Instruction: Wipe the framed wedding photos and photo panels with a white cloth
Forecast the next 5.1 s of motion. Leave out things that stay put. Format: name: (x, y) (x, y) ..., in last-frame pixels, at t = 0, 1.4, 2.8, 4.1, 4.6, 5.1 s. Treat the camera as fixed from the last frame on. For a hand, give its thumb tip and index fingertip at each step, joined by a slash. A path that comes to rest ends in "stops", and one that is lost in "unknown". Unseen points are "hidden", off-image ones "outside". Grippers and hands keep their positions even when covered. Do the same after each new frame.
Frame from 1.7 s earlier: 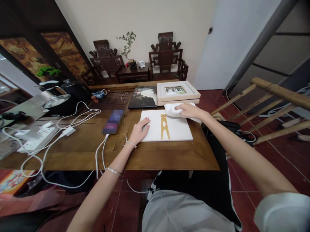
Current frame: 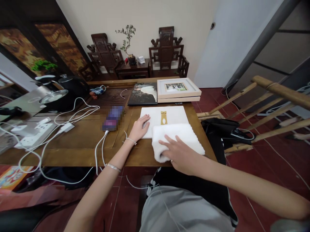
white cloth: (176, 141) (168, 118) (150, 107) (182, 110) (188, 120) (186, 123)
right hand: (174, 156)/(162, 155) (163, 128)/(155, 125) (145, 109)/(143, 110) (185, 112)/(177, 113) (189, 131)/(178, 129) (190, 132)/(179, 132)

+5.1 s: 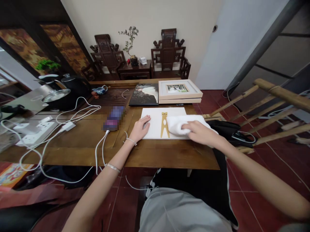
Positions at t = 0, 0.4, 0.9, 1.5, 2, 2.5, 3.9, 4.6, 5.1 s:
white cloth: (186, 125) (181, 108) (194, 142) (177, 110) (175, 140) (169, 112) (157, 125) (164, 111) (163, 107)
left hand: (149, 123)/(153, 119) (149, 123)/(153, 120) (149, 124)/(153, 120) (149, 123)/(152, 119) (149, 123)/(153, 119) (149, 123)/(153, 119) (137, 114)/(144, 108) (151, 123)/(153, 119) (151, 124)/(153, 119)
right hand: (191, 133)/(180, 134) (183, 112)/(174, 112) (201, 157)/(188, 159) (172, 119)/(163, 114) (174, 157)/(162, 155) (165, 119)/(156, 117) (151, 140)/(144, 137) (157, 114)/(154, 116) (162, 106)/(158, 109)

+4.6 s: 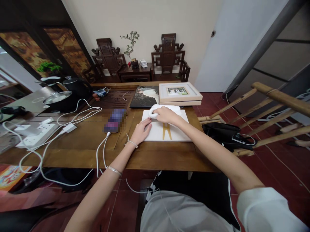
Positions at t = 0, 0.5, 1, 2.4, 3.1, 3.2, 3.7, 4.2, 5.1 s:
white cloth: (165, 113) (163, 109) (187, 121) (194, 134) (183, 111) (183, 111) (195, 143) (180, 114) (176, 141)
right hand: (158, 116)/(154, 118) (162, 108)/(159, 111) (192, 130)/(184, 132) (195, 148)/(183, 147) (185, 112)/(178, 114) (184, 114)/(177, 114) (199, 160)/(184, 157) (178, 115)/(171, 116) (173, 155)/(164, 154)

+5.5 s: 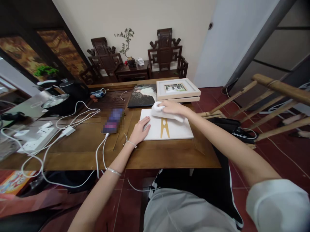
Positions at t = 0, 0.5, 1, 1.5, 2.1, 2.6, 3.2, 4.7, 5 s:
white cloth: (167, 111) (169, 119) (168, 133) (165, 111) (170, 128) (155, 120) (166, 113) (184, 120) (181, 107)
left hand: (150, 125)/(152, 120) (149, 125)/(152, 119) (149, 126)/(152, 119) (149, 125)/(153, 120) (149, 125)/(153, 119) (139, 117)/(144, 109) (150, 124)/(153, 121) stops
right hand: (165, 110)/(159, 113) (165, 128)/(157, 126) (164, 144)/(155, 141) (160, 120)/(153, 118) (165, 140)/(156, 139) (150, 134)/(144, 132) (159, 118)/(155, 118) (186, 126)/(178, 127) (180, 107)/(174, 108)

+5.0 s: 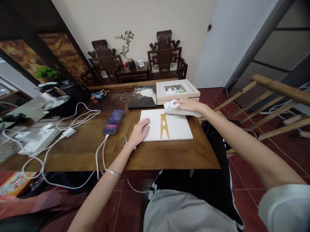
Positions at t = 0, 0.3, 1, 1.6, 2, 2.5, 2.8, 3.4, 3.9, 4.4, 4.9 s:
white cloth: (180, 108) (185, 117) (183, 119) (178, 121) (179, 136) (168, 109) (168, 113) (170, 128) (165, 113) (168, 138) (164, 113)
left hand: (149, 127)/(152, 122) (149, 127)/(152, 122) (149, 127)/(152, 121) (149, 127)/(152, 122) (149, 127)/(152, 122) (149, 127)/(152, 122) (149, 126)/(152, 121) (149, 126)/(152, 121) (147, 125)/(152, 121) (146, 126)/(152, 121) (144, 120)/(147, 114)
right hand: (180, 108)/(174, 109) (186, 122)/(179, 124) (184, 123)/(177, 126) (178, 128)/(169, 129) (183, 148)/(171, 149) (165, 107)/(163, 111) (165, 117)/(160, 120) (164, 134)/(159, 135) (159, 118)/(155, 119) (161, 154)/(155, 151) (157, 120)/(150, 118)

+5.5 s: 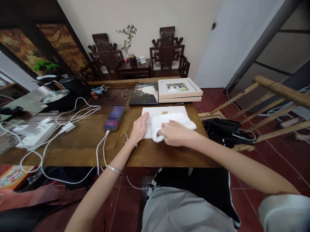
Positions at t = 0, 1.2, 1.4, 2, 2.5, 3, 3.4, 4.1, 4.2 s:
white cloth: (171, 125) (183, 109) (184, 115) (190, 130) (184, 107) (194, 138) (185, 120) (173, 112) (174, 117)
left hand: (146, 117)/(151, 114) (149, 124)/(153, 120) stops
right hand: (166, 135)/(162, 138) (180, 117)/(172, 115) (185, 124)/(174, 122) (195, 140)/(183, 141) (180, 108)/(174, 108) (199, 155)/(185, 155) (183, 122)/(178, 124) (169, 116)/(163, 117) (170, 125)/(162, 124)

